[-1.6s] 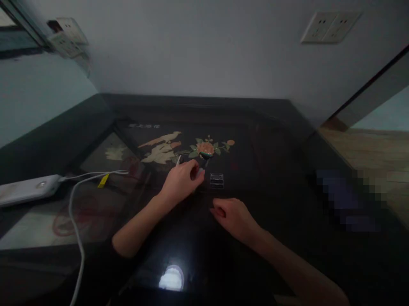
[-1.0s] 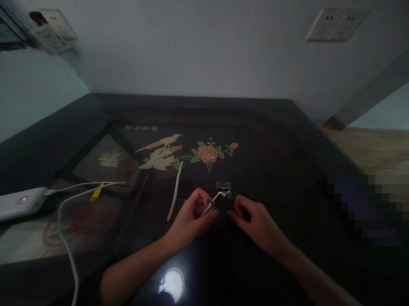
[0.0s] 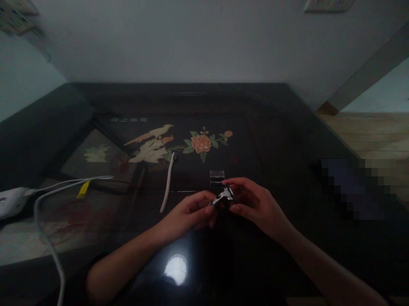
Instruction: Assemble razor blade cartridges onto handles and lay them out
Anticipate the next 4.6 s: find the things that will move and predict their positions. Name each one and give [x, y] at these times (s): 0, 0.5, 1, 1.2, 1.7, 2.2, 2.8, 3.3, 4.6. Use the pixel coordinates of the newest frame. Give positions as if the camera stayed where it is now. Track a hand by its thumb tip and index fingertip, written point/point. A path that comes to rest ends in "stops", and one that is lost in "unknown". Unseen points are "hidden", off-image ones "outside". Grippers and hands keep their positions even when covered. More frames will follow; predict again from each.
black and silver razor handle: [215, 202] [207, 209] [209, 197] [208, 195] [207, 200] [213, 197] [214, 195] [198, 184] [200, 172]
razor cartridge with green strip: [229, 191] [223, 201] [226, 186] [224, 183] [228, 191] [229, 191] [229, 192] [233, 190] [229, 192]
left hand: [217, 206]/[218, 210] [208, 196]/[204, 228] [214, 202]/[213, 184] [213, 199]/[215, 182] [212, 203]/[218, 185] [208, 205]/[219, 185] [205, 203]/[221, 186] [199, 190]/[204, 171] [201, 173]/[200, 169]
right hand: [224, 207]/[221, 186] [222, 220]/[215, 191] [224, 199]/[223, 186] [224, 200]/[224, 185] [223, 200]/[221, 194] [223, 201]/[219, 195] [224, 200]/[220, 195] [226, 197]/[221, 190] [221, 204]/[218, 194]

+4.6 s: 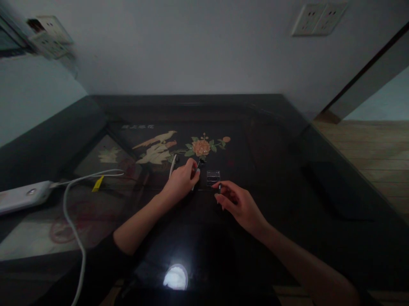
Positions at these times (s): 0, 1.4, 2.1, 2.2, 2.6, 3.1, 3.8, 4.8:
razor cartridge with green strip: [220, 187] [212, 190] [212, 192] [212, 193] [211, 194] [212, 199] [217, 193] [227, 177]
white toothbrush: [171, 170] [171, 170] [171, 170] [171, 170] [171, 170] [171, 170] [172, 167] [186, 167]
left hand: [198, 173]/[198, 169] [212, 193]/[211, 189] [212, 195]/[213, 188] [213, 196]/[214, 190] [213, 198]/[213, 192] [215, 203]/[215, 197] [199, 178]/[202, 172] [185, 175]/[178, 178]
right hand: [212, 195]/[211, 189] [214, 189]/[212, 199] [218, 191]/[218, 200] [218, 191]/[219, 201] [216, 191]/[213, 200] [220, 196]/[204, 205] [221, 194]/[208, 195] [229, 176]/[218, 177]

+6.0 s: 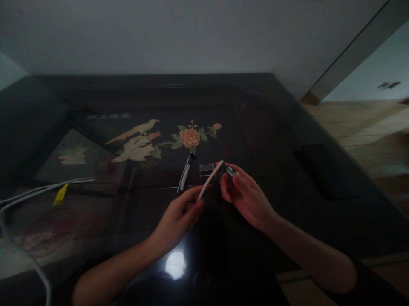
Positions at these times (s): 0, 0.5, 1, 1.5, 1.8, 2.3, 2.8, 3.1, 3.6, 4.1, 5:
white toothbrush: [209, 180] [210, 180] [212, 180] [214, 182] [218, 186] [212, 179] [216, 184] [212, 179] [218, 186] [212, 180] [213, 179]
left hand: [208, 200]/[210, 187] [207, 201]/[211, 189] [206, 201]/[211, 189] [208, 203]/[212, 188] [210, 208]/[215, 192] [205, 202]/[210, 186] [208, 206]/[214, 191] [204, 202]/[210, 186] [208, 209]/[215, 192] [204, 203]/[210, 186] [202, 202]/[209, 186]
right hand: [232, 173]/[219, 169] [233, 176]/[220, 169] [233, 177]/[221, 167] [231, 176]/[220, 168] [232, 176]/[221, 166] [232, 178]/[222, 175] [232, 178]/[220, 169] stops

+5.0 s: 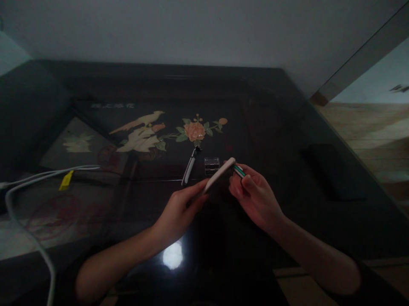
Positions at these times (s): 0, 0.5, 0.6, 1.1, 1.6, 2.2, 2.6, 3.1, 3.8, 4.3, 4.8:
white toothbrush: [219, 173] [225, 183] [224, 180] [217, 176] [217, 177] [217, 177] [225, 182] [218, 173] [218, 175] [223, 179] [218, 174]
left hand: [207, 195]/[214, 180] [213, 205]/[221, 187] [213, 202]/[221, 186] [212, 197]/[219, 184] [214, 198]/[218, 184] [215, 198]/[217, 183] [217, 206]/[222, 190] [211, 197]/[215, 181] [210, 197]/[216, 181] [213, 202]/[220, 187] [209, 197]/[216, 185]

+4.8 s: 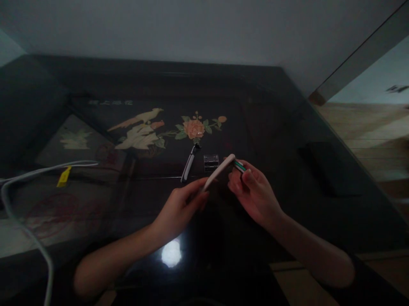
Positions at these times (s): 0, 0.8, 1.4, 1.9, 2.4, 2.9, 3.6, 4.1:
white toothbrush: [217, 171] [221, 176] [225, 180] [218, 172] [224, 180] [218, 171] [223, 179] [219, 174]
left hand: [208, 193]/[215, 182] [211, 197]/[217, 191] [213, 202]/[221, 194] [209, 194]/[216, 187] [214, 203]/[220, 194] [209, 194]/[217, 188] [213, 201]/[220, 192] [211, 195]/[218, 188]

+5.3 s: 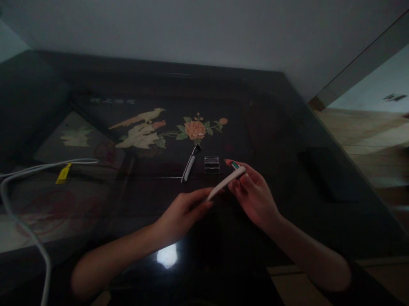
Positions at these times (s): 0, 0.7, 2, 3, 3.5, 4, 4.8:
white toothbrush: [224, 182] [223, 179] [224, 182] [221, 175] [223, 179] [218, 174] [221, 176]
left hand: [213, 203]/[221, 192] [212, 201]/[218, 188] [212, 202]/[220, 189] [209, 196]/[216, 185] [212, 202]/[218, 189] [208, 195]/[214, 183] [210, 197]/[216, 185]

